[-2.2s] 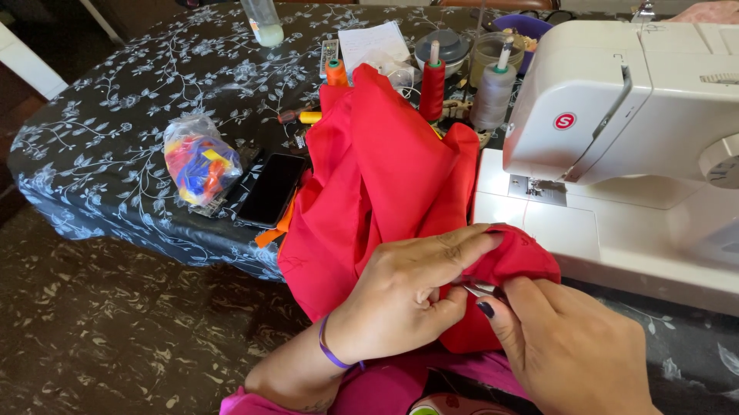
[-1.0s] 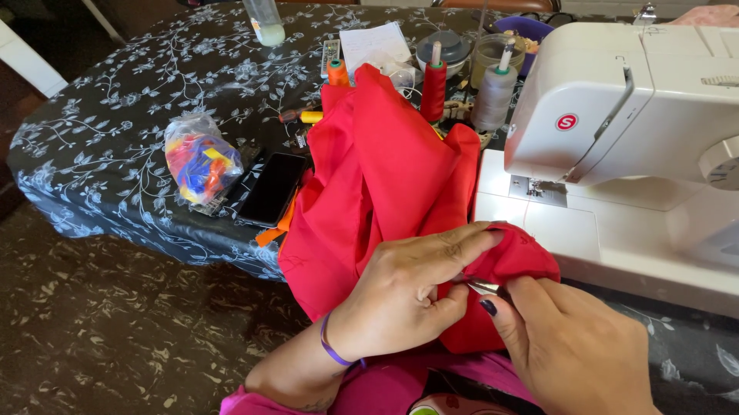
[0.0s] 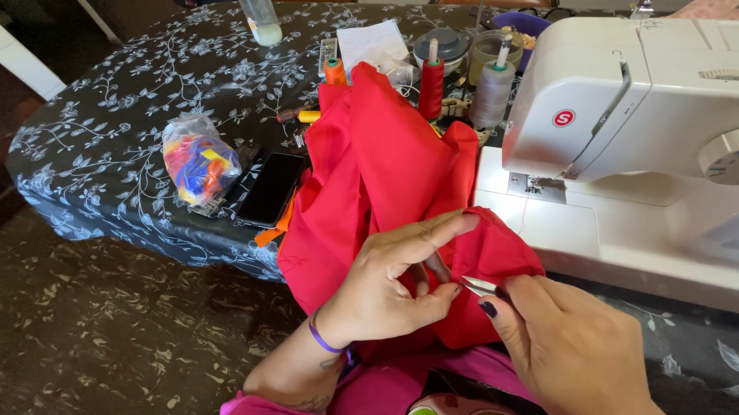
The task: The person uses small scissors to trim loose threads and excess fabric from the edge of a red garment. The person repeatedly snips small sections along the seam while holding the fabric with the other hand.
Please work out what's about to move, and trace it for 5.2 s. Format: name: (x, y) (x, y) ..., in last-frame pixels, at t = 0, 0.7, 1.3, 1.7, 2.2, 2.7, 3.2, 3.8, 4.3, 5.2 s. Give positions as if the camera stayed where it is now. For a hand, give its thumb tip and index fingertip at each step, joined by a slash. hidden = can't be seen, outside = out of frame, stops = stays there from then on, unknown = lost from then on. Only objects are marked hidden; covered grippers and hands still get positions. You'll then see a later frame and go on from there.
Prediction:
left hand: (450, 282)/(469, 224) (451, 285)/(477, 225) (449, 283)/(483, 230) (452, 280)/(488, 234) (454, 285)/(490, 237) (442, 283)/(486, 229) (447, 281)/(488, 234) (451, 282)/(492, 235) (450, 285)/(489, 232) (452, 283)/(472, 220)

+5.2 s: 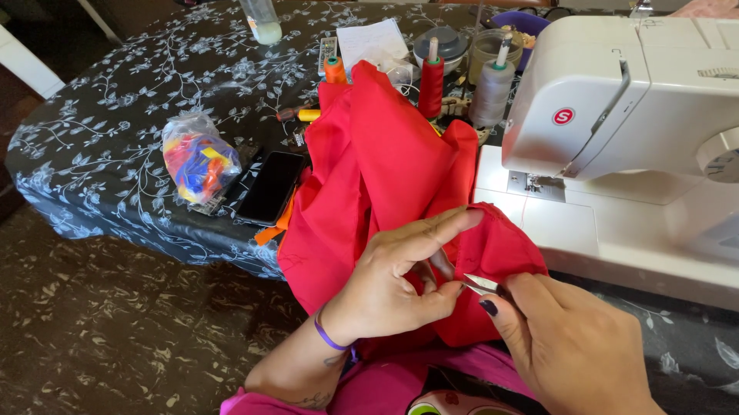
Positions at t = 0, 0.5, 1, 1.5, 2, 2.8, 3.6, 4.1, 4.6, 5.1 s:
red fabric garment: (385, 194) (384, 194) (380, 201) (378, 203) (378, 203) (378, 203) (379, 202) (379, 201) (378, 202) (372, 205)
small thread snips: (498, 290) (494, 296) (585, 279) (570, 286) (574, 296) (572, 291) (567, 279) (569, 271) (583, 296) (517, 357)
left hand: (452, 281)/(473, 218) (449, 283)/(479, 223) (465, 306)/(492, 247) (478, 309)/(480, 287) (483, 312)/(478, 307) (471, 315)/(462, 308) (465, 286)/(455, 299) (447, 262)/(448, 273) (463, 272)/(474, 269) (489, 264)/(492, 261)
right hand: (498, 299)/(518, 306) (497, 307)/(520, 319) (497, 290)/(565, 286) (501, 285)/(549, 291) (505, 285)/(549, 302) (498, 299)/(544, 304) (496, 304)/(520, 286) (498, 301)/(554, 292) (550, 275)/(579, 293) (540, 346)/(492, 386)

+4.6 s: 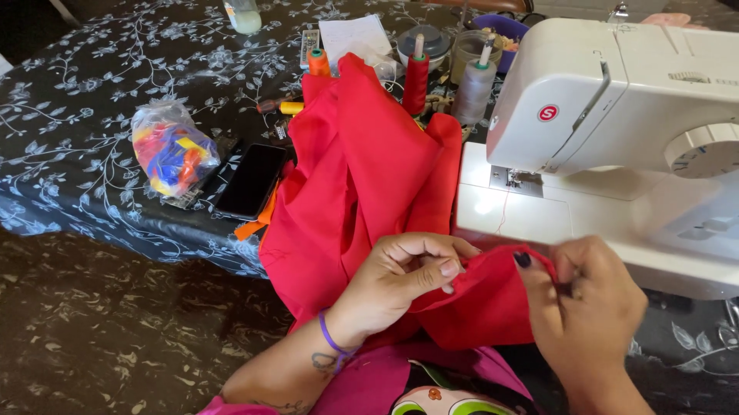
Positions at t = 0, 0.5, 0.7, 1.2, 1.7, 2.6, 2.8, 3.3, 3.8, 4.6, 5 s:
small thread snips: (566, 288) (503, 349) (511, 323) (542, 306) (543, 313) (573, 320) (543, 335) (492, 336) (505, 324) (554, 358) (488, 414)
left hand: (455, 267)/(465, 264) (481, 258)/(483, 255) (486, 266)/(487, 265) (496, 291)/(497, 291) (470, 267)/(478, 272) (463, 268)/(468, 271) (465, 271)/(471, 267) (477, 280)/(482, 279) (480, 308)/(481, 310) (444, 331)/(466, 290) (463, 328)/(469, 268)
right hand: (535, 269)/(561, 286) (526, 337)/(478, 377) (526, 285)/(484, 336) (559, 277)/(522, 322) (560, 293)/(519, 333) (572, 302)/(561, 336) (545, 307)/(514, 354) (498, 315)/(479, 358) (505, 301)/(497, 348) (514, 355)/(542, 355) outside/(482, 406)

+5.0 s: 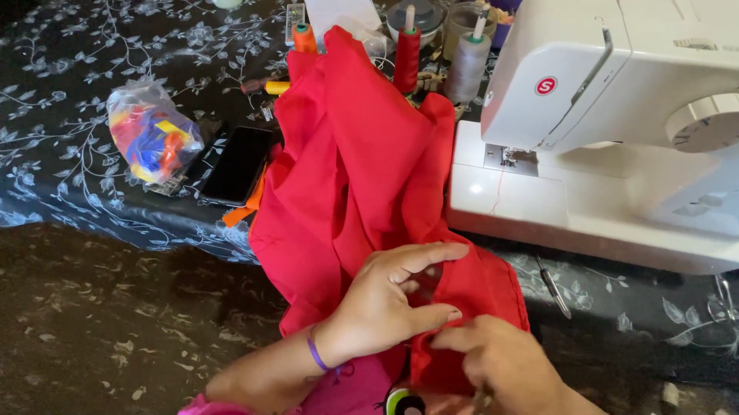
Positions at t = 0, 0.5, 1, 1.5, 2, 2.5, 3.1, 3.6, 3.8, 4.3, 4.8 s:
small thread snips: (482, 395) (546, 296) (576, 281) (561, 275) (491, 325) (487, 317) stops
left hand: (456, 313)/(463, 252) (434, 270)/(442, 266) (435, 274)/(432, 281) (446, 284)/(469, 265) (461, 290)/(475, 247) (466, 292)/(480, 249) (462, 276)/(478, 239) (459, 280)/(479, 243) (466, 285)/(477, 244) stops
right hand: (440, 407)/(476, 387) (494, 293)/(531, 302) (520, 281)/(553, 296) (528, 282)/(554, 288) (501, 316)/(483, 356) (492, 308)/(481, 347) (494, 308)/(467, 347) (494, 305)/(475, 342) stops

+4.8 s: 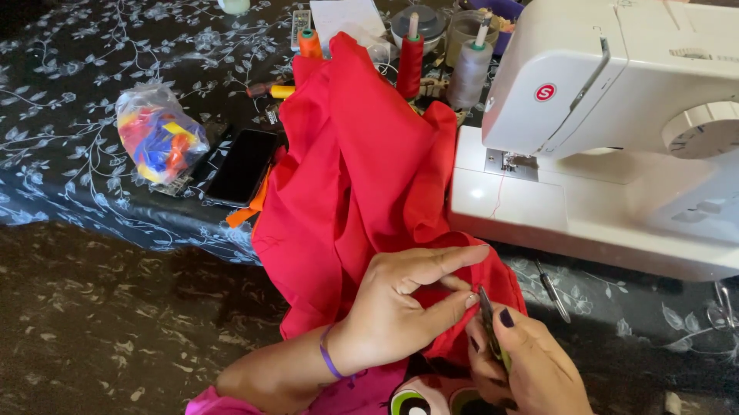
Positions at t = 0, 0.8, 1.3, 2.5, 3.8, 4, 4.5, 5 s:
small thread snips: (491, 325) (492, 322) (490, 324) (487, 322) (495, 333) (490, 327) (543, 306) (532, 296)
left hand: (474, 295)/(482, 252) (470, 291)/(486, 255) (471, 297)/(485, 258) (469, 298)/(481, 256) (461, 295)/(477, 250) (463, 296)/(479, 253) (465, 308)/(480, 263) (462, 296)/(474, 297)
right hand: (499, 309)/(475, 350) (497, 304)/(481, 343) (498, 309)/(475, 346) (496, 309)/(477, 342) (504, 315)/(483, 357) (496, 306)/(480, 352) (541, 319)/(514, 297) (498, 301)/(491, 295)

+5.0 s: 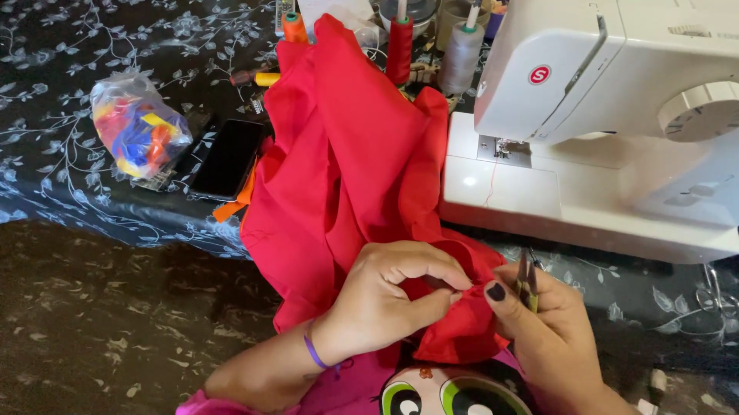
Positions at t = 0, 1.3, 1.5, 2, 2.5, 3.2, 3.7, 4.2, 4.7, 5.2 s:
small thread snips: (528, 285) (574, 322) (518, 349) (505, 322) (501, 317) (497, 317) (499, 314) (497, 310) stops
left hand: (457, 288)/(469, 288) (482, 287)/(475, 291) (485, 283)/(482, 287) (486, 282)/(483, 287) (489, 285)/(485, 290) (481, 284)/(480, 289) (478, 283)/(479, 293) (477, 285)/(476, 292) (478, 282)/(475, 289) (473, 283)/(471, 288)
right hand: (493, 290)/(486, 284) (558, 293)/(546, 322) (528, 344)/(507, 352) (514, 316)/(499, 355) (508, 327)/(489, 315) (508, 324)/(492, 306) (512, 305)/(480, 334) (504, 305)/(502, 340) (501, 304)/(507, 341) (507, 300)/(497, 314)

